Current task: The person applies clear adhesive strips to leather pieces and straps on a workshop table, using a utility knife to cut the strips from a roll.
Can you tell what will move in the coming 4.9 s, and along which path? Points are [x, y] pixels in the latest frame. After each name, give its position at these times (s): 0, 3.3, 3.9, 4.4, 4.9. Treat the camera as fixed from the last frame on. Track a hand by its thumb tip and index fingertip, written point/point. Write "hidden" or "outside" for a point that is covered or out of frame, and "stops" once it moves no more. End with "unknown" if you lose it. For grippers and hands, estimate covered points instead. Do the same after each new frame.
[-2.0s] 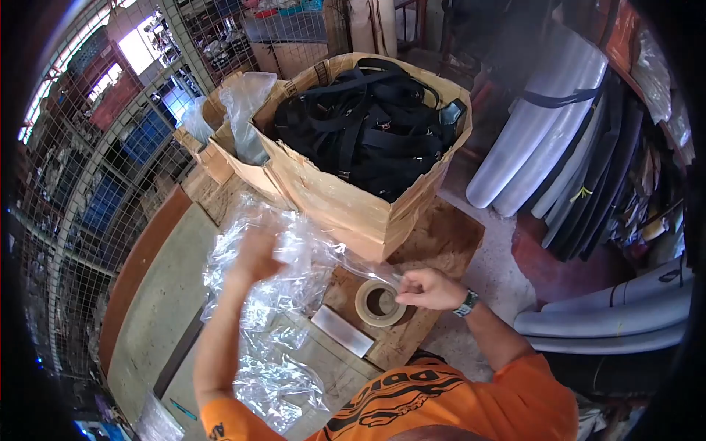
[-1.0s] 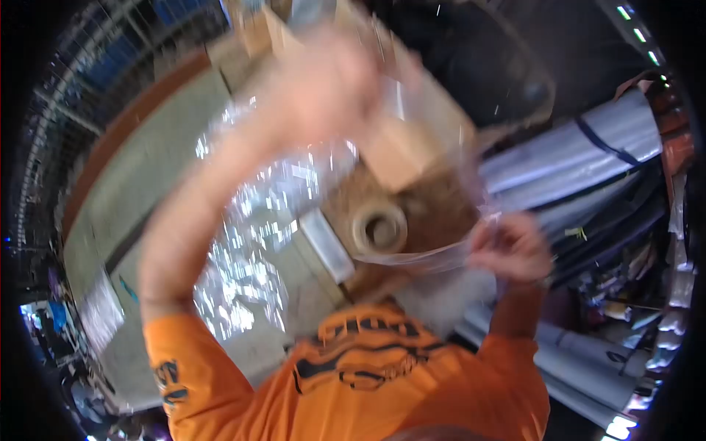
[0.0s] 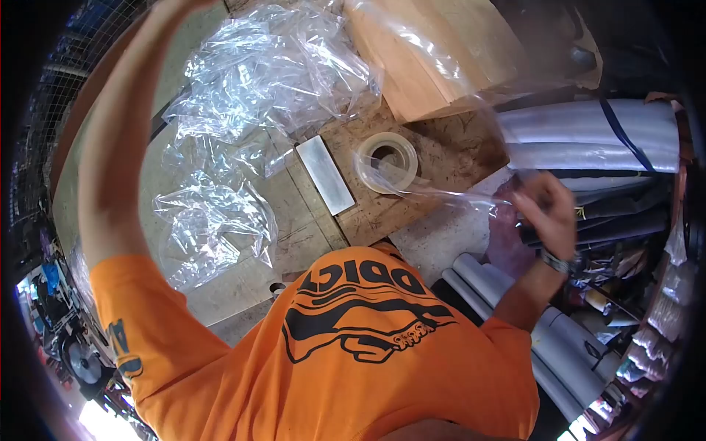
long clear plastic strip: [441, 64] [503, 101] [477, 145] [403, 134] [422, 147]
left hand: [232, 1]/outside [409, 55]/[424, 21] [438, 124]/[475, 90] [312, 61]/[338, 17] unknown
right hand: [500, 187]/[507, 186] [483, 232]/[495, 204] [468, 237]/[471, 206] [468, 210]/[473, 205] unknown

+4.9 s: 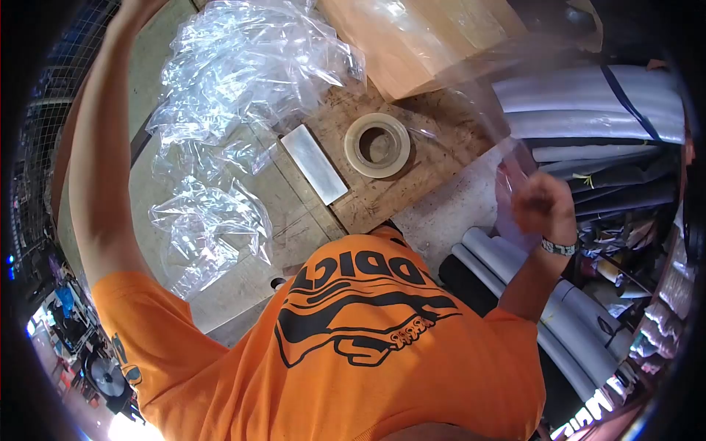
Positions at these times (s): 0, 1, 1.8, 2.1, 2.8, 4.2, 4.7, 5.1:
long clear plastic strip: [401, 130] [451, 165] [468, 114] [376, 17] [380, 63] [396, 78] [472, 86] [435, 155]

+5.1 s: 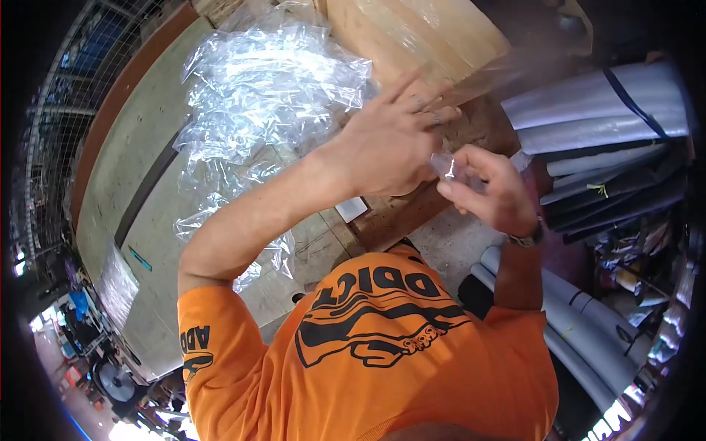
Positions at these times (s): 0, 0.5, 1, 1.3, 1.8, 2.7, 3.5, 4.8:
long clear plastic strip: [443, 168] [417, 81] [446, 92] [386, 62] [490, 74] [367, 89] [413, 74] [369, 63]
left hand: [412, 147]/[430, 115] [252, 48]/[262, 24] outside outside outside [201, 15]/outside [313, 84]/[338, 31] [197, 2]/outside
right hand: [448, 192]/[452, 183] [478, 178]/[482, 175] [473, 195]/[477, 182] [481, 176]/[485, 177] [501, 205]/[508, 198] [465, 177]/[472, 176] [452, 172]/[457, 172] [479, 173]/[483, 171]

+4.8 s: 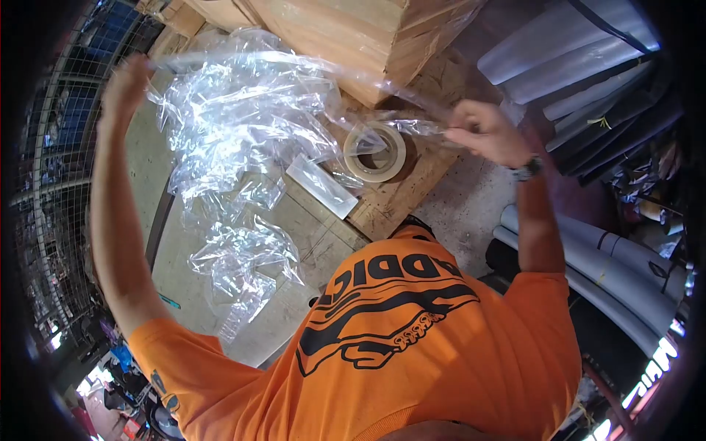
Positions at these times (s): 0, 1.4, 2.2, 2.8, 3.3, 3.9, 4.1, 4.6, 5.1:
long clear plastic strip: [303, 64] [324, 74] [345, 92] [318, 73] [305, 56] [300, 23] [326, 103] [317, 51] [342, 67]
left hand: [141, 63]/[138, 57] [171, 72]/[170, 47] [284, 95]/[287, 37] [174, 90]/[175, 50] [137, 54]/[129, 46] [136, 31]/[143, 9] [198, 109]/[201, 69] [139, 41]/[136, 39] [242, 40]/[266, 20]
right hand: [448, 136]/[454, 133] [440, 146]/[447, 144] [398, 126]/[408, 120] [425, 117]/[433, 118] [463, 122]/[469, 121] [474, 128]/[480, 123] [427, 122]/[435, 120] [465, 127]/[472, 128] [424, 143]/[433, 130]

